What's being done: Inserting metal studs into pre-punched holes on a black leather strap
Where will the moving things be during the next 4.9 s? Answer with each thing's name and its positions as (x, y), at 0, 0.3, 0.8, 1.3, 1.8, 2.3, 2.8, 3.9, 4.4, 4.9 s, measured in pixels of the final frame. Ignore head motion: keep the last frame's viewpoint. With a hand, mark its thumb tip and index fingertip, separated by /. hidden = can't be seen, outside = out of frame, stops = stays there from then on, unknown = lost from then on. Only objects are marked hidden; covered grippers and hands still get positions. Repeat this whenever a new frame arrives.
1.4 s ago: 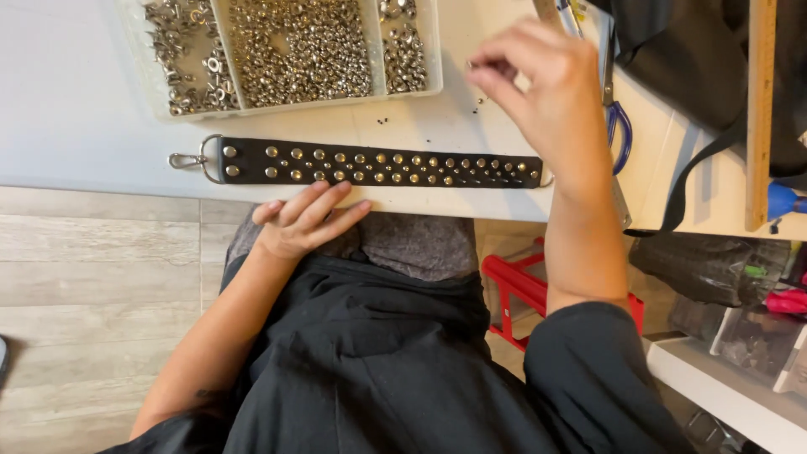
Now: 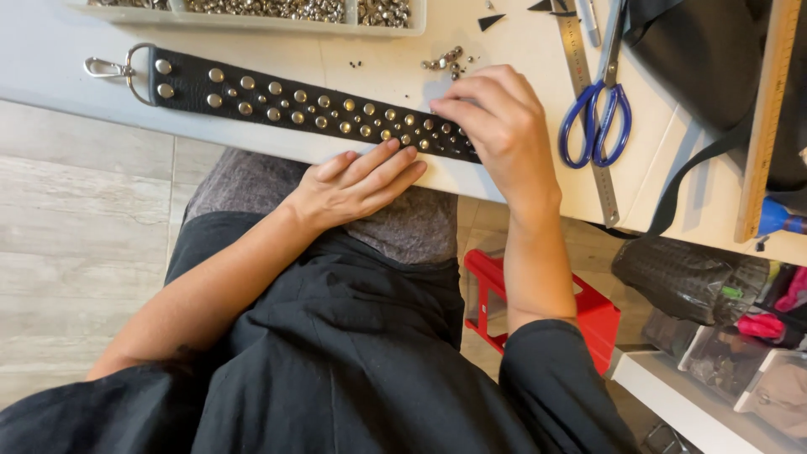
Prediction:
round metal stud: (432, 107) (451, 105) (438, 152) stops
round metal stud: hidden hidden hidden hidden hidden (458, 77) (450, 151) stops
round metal stud: hidden hidden hidden hidden hidden hidden hidden (455, 51) (466, 154) (467, 154)
right hand: (444, 101)/(441, 105) (446, 101)/(451, 106) (437, 142)/(441, 145) (438, 148)/(437, 150) (433, 154)/(430, 157) (453, 81)/(466, 67) (445, 147)/(451, 150) (465, 47)/(465, 35) (466, 150)/(468, 155) (469, 153)/(465, 158)

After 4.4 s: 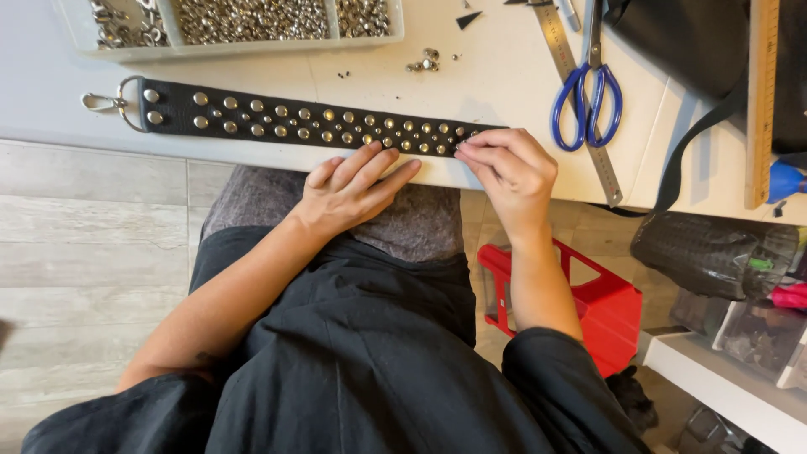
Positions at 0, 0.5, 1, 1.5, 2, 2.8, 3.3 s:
round metal stud: hidden hidden hidden (462, 61) (478, 145) (472, 147) (475, 152)
right hand: (457, 145)/(459, 150) (460, 148)/(457, 153) (469, 97)/(461, 88) (465, 68)/(468, 69) (476, 143)/(477, 145) (463, 164)/(470, 154) (432, 48)/(438, 46)

